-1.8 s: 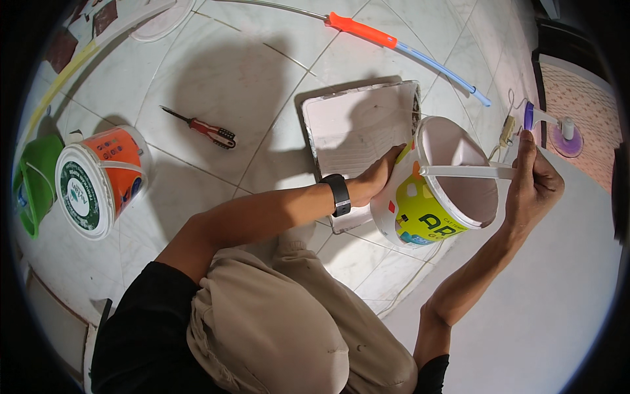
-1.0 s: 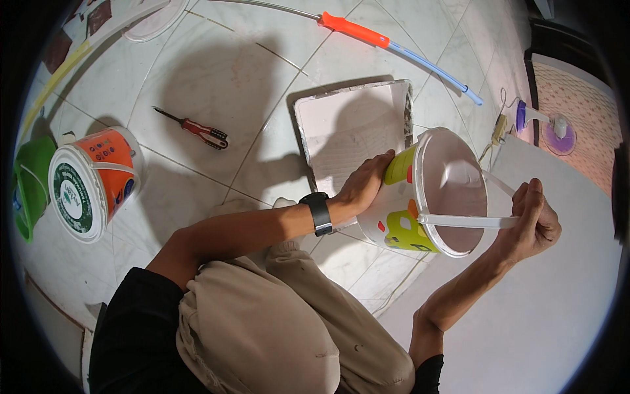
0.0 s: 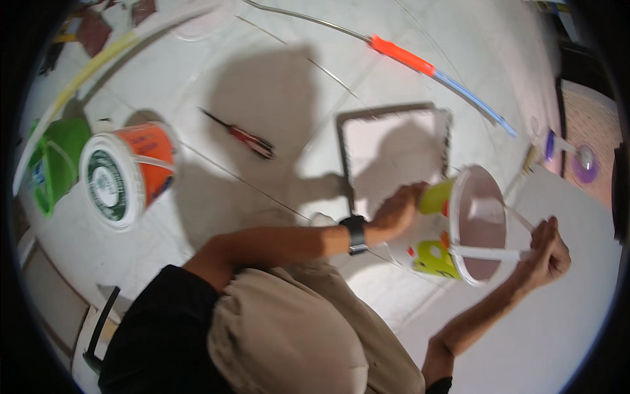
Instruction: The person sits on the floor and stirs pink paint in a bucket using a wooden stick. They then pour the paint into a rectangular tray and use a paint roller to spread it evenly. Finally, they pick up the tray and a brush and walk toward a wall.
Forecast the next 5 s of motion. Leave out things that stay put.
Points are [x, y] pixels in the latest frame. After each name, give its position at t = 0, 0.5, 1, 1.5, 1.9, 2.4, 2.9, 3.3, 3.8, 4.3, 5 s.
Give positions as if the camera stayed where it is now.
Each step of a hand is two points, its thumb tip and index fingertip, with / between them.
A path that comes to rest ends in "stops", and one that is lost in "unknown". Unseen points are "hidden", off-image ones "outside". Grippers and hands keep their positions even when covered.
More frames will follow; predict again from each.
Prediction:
white and lime-green paint bucket: [449, 227] [450, 229] [447, 224] [447, 223] [446, 224] [448, 224] [459, 215] [422, 114] [249, 34] [241, 40] [240, 46]
left hand: [419, 189]/[427, 189] [420, 188]/[424, 181] [417, 189]/[418, 178] [410, 192]/[414, 181] [411, 187]/[414, 175] [414, 182]/[418, 169] [357, 181]/[368, 157] [217, 205]/[214, 199] [225, 204]/[214, 194] stops
right hand: [556, 222]/[535, 255] [552, 229]/[533, 263] [546, 240]/[525, 273] [547, 237]/[528, 272] [544, 242]/[524, 275] [539, 256]/[521, 285] [573, 270]/[549, 299] unknown

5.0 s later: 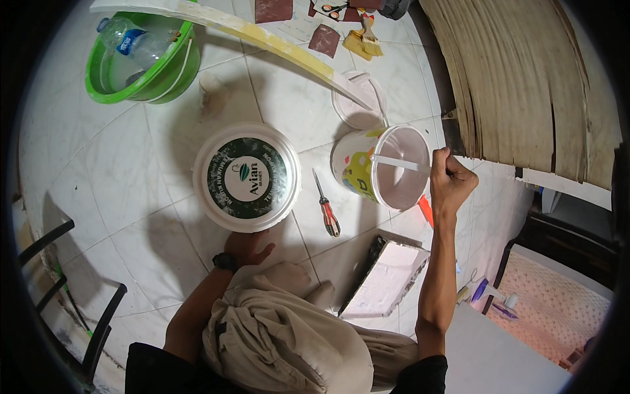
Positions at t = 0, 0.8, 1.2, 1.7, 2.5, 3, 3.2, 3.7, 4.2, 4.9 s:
wide wooden-handled paintbrush: [369, 37] [369, 37] [369, 37] [369, 37] [368, 24] [419, 21] [408, 228] [147, 306] [126, 298] [136, 295]
left hand: [273, 247]/[266, 231] [269, 247]/[264, 232] [268, 243]/[263, 229] [160, 194]/[153, 191] [173, 171]/[159, 173] [154, 176]/[148, 171] [137, 232]/[100, 186] [149, 307]/[149, 291] [129, 306]/[134, 299] [136, 294]/[137, 284]
right hand: [443, 148]/[441, 175] [428, 142]/[428, 159] [474, 229]/[475, 219] [447, 161]/[444, 154] [365, 34]/[366, 33] [453, 29]/[447, 22] [449, 136]/[443, 130] [143, 312]/[107, 294] [139, 242]/[127, 230] [127, 270]/[104, 270]

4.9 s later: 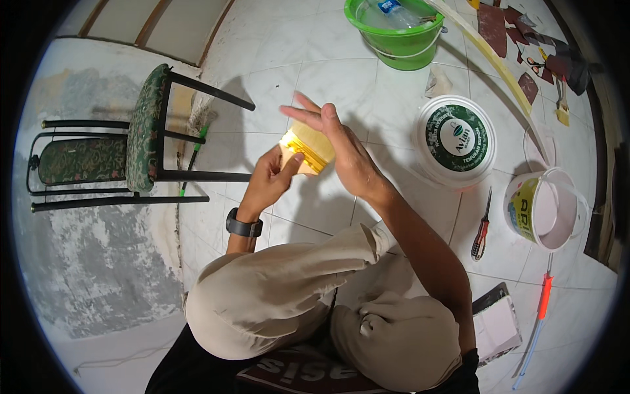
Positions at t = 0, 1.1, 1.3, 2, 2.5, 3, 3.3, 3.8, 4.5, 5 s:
paint tray with pink paint: [494, 325] [494, 325] [494, 325] [494, 325] [494, 325] [494, 325] [471, 338] [477, 343] hidden hidden
wide wooden-handled paintbrush: [303, 154] [286, 131] [299, 140] [306, 145] [517, 151] outside [412, 378] [421, 391] hidden hidden
left hand: [305, 153]/[308, 152] [291, 143]/[286, 141] [297, 150]/[289, 148] [297, 156]/[292, 156] [513, 188]/[515, 165] [522, 332]/[523, 320] [530, 313]/[518, 303] [521, 317]/[516, 314] unknown
right hand: [349, 103]/[308, 104] [349, 128]/[342, 129] [341, 110]/[318, 103] [326, 123]/[327, 124] [486, 274]/[507, 245] [422, 380]/[427, 376] [415, 363]/[416, 357] [422, 376]/[420, 371] unknown

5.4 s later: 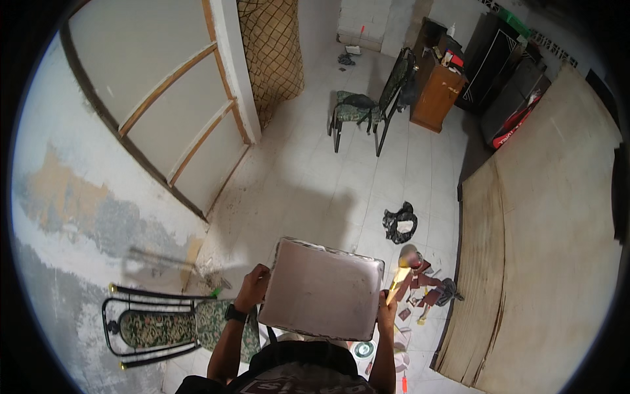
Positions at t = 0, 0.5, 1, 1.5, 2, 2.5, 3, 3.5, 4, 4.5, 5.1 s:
paint tray with pink paint: [322, 291] [304, 163] [300, 92] [321, 57] [338, 38] [359, 30] [373, 26] [383, 31] [382, 50] [380, 59] [380, 56]
wide wooden-handled paintbrush: [398, 285] [357, 151] [343, 91] [354, 60] [367, 44] [385, 36] [395, 35] [401, 39] [397, 59] [397, 67] [390, 56]
left hand: [270, 276]/[269, 273] [254, 161]/[255, 164] [264, 91]/[265, 93] [294, 55]/[294, 56] [321, 35]/[320, 37] [345, 28]/[345, 29] [361, 22]/[360, 23] [373, 28]/[372, 28] [372, 48]/[371, 48] [372, 56]/[371, 57] [374, 47]/[372, 49]
right hand: [384, 294]/[381, 298] [351, 155]/[352, 161] [336, 94]/[337, 99] [349, 62]/[348, 64] [362, 45]/[361, 48] [379, 37]/[379, 39] [391, 35]/[391, 38] [399, 38]/[400, 42] [394, 58]/[394, 61] [395, 67]/[395, 70] [388, 55]/[389, 57]

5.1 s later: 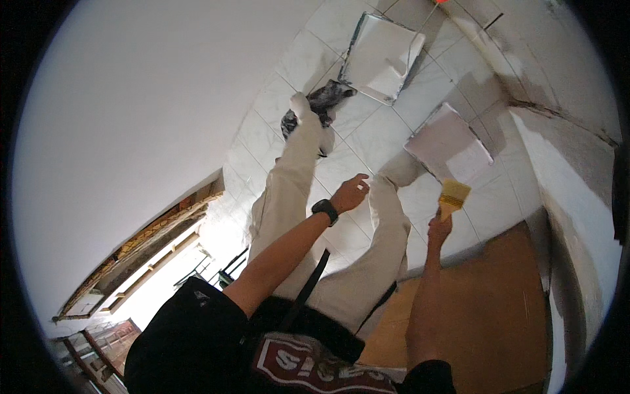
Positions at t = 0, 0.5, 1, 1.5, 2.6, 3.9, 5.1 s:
wide wooden-handled paintbrush: [451, 200] [409, 215] [307, 124] [281, 88] [317, 7] [366, 54] [406, 190]
paint tray with white paint: [382, 59] [382, 59] [382, 59] [382, 59] [382, 59] [366, 111] [414, 217]
small paint roller with orange handle: [423, 26] [423, 26] [423, 26] [445, 28] [329, 156] [339, 210] [396, 297]
left hand: [364, 189]/[362, 178] [388, 227]/[393, 223] [321, 143]/[328, 145] [280, 100]/[283, 108] [319, 20]/[318, 27] [360, 68]/[361, 64] [402, 205]/[403, 195]
right hand: [436, 207]/[436, 207] [399, 238]/[396, 238] [387, 145]/[394, 142] [449, 2]/outside [302, 192]/[308, 202] [306, 247]/[311, 251] [382, 303]/[389, 305]

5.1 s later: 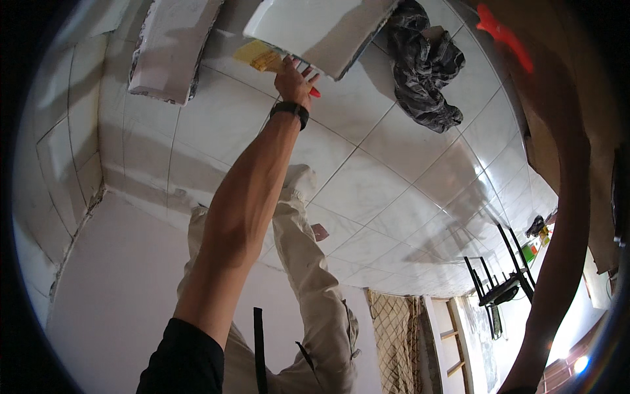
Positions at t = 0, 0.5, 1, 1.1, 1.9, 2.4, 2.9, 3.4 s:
wide wooden-handled paintbrush: [267, 60] [254, 73] [270, 145] [279, 153] [329, 169] [283, 293] outside [476, 378]
paint tray with white paint: [320, 28] outside stops
left hand: [290, 57]/[290, 59] [277, 72]/[279, 73] [291, 152]/[297, 148] [306, 154]/[312, 154] [349, 178]/[350, 167] [294, 327]/[279, 319] outside outside/[447, 389]

